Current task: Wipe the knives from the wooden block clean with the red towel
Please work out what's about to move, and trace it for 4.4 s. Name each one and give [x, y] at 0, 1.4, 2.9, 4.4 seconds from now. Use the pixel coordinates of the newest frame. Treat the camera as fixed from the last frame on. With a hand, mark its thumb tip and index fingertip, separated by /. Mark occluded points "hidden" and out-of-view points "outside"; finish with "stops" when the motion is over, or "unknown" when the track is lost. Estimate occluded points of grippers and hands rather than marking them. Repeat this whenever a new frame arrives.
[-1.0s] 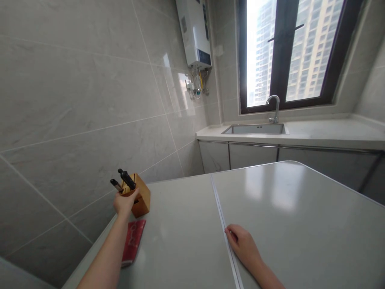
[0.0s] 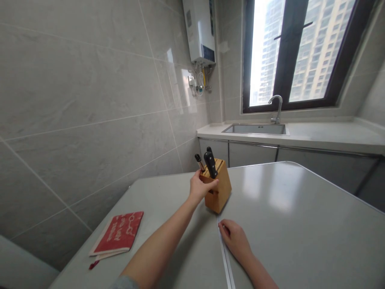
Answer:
wooden knife block: [218, 188] [235, 172] [234, 179] [234, 179]
red towel: [119, 234] [119, 234] [128, 217] [204, 232]
black-handled steel knife: [200, 163] [230, 161] stops
left hand: [217, 181]/[207, 170] [246, 173]/[226, 165] [129, 222]/[128, 218] [187, 219]/[185, 209]
right hand: [220, 224]/[222, 232] [226, 229]/[220, 232] [221, 225]/[223, 234] [231, 222]/[228, 215]

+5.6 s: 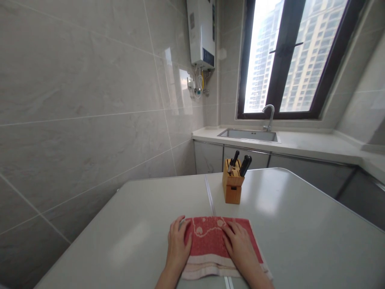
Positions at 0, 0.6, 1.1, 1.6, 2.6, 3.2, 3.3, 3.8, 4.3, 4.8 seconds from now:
black-handled steel knife: [230, 166] [230, 166] [231, 166] [231, 165] [212, 208] [198, 217] [195, 214] [192, 218] [187, 216] [197, 215]
left hand: [188, 234]/[191, 222] [189, 234]/[192, 234] [183, 232]/[190, 225] [202, 253]/[209, 240] [201, 241]/[208, 238] [193, 228]/[198, 225] [193, 227]/[197, 226] [194, 228]/[196, 222] [195, 229]/[196, 220] [197, 231]/[197, 225]
right hand: [227, 236]/[221, 226] [225, 234]/[220, 229] [224, 179]/[225, 168] [228, 167]/[229, 158] [211, 227]/[205, 223] [192, 247]/[185, 241] [191, 247]/[185, 237] [200, 244]/[189, 242] [203, 237]/[197, 227] [240, 224]/[236, 211]

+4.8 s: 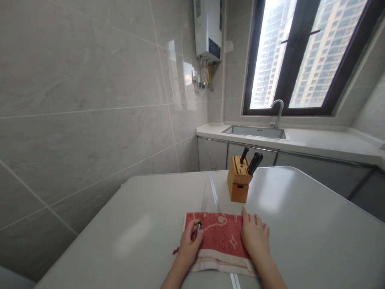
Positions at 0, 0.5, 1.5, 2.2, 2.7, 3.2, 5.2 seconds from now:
black-handled steel knife: [202, 213] [203, 211] [212, 216] [217, 220] [226, 222] [227, 222] [210, 224]
left hand: [203, 229]/[203, 223] [205, 233]/[203, 227] [206, 234]/[208, 227] [209, 240]/[212, 230] [212, 248]/[216, 235] [212, 245]/[210, 228] [197, 224]/[198, 224]
right hand: [248, 223]/[244, 210] [235, 215]/[237, 220] [225, 223]/[222, 213] unknown

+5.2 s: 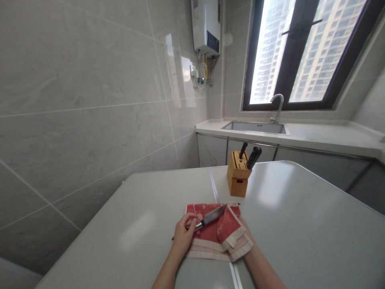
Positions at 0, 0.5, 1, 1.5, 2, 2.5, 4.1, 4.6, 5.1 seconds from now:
black-handled steel knife: [210, 218] [208, 218] [204, 218] [202, 218] [201, 217] [200, 213] [209, 219] [215, 220] [230, 211]
left hand: [197, 218]/[198, 218] [194, 217]/[195, 222] [185, 213]/[189, 216] [180, 211]/[183, 213] [179, 211]/[180, 212] [177, 211]/[179, 212] [195, 219]/[197, 224] [204, 234]/[210, 225] [211, 235]/[216, 224]

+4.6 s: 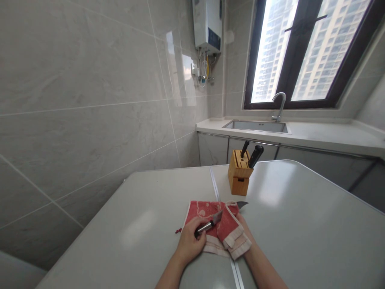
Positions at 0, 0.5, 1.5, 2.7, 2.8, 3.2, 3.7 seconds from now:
black-handled steel knife: [216, 218] [231, 210] [233, 211] [214, 220] [214, 220] [211, 218] [210, 217]
left hand: [205, 232]/[211, 223] [212, 233]/[217, 222] [212, 231]/[215, 225] [202, 220]/[206, 226] [202, 220]/[205, 225] [194, 215]/[199, 221] [191, 214]/[192, 213]
right hand: [225, 210]/[222, 211] [218, 220]/[218, 213] [219, 217]/[218, 213] stops

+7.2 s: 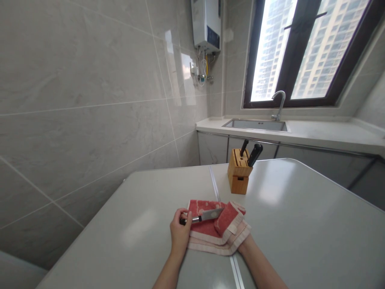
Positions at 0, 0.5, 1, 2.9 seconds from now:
black-handled steel knife: [207, 215] [214, 216] [212, 223] [209, 210]
left hand: [191, 213]/[189, 213] [205, 225]/[202, 222] [208, 229]/[206, 227] [194, 215]/[194, 211]

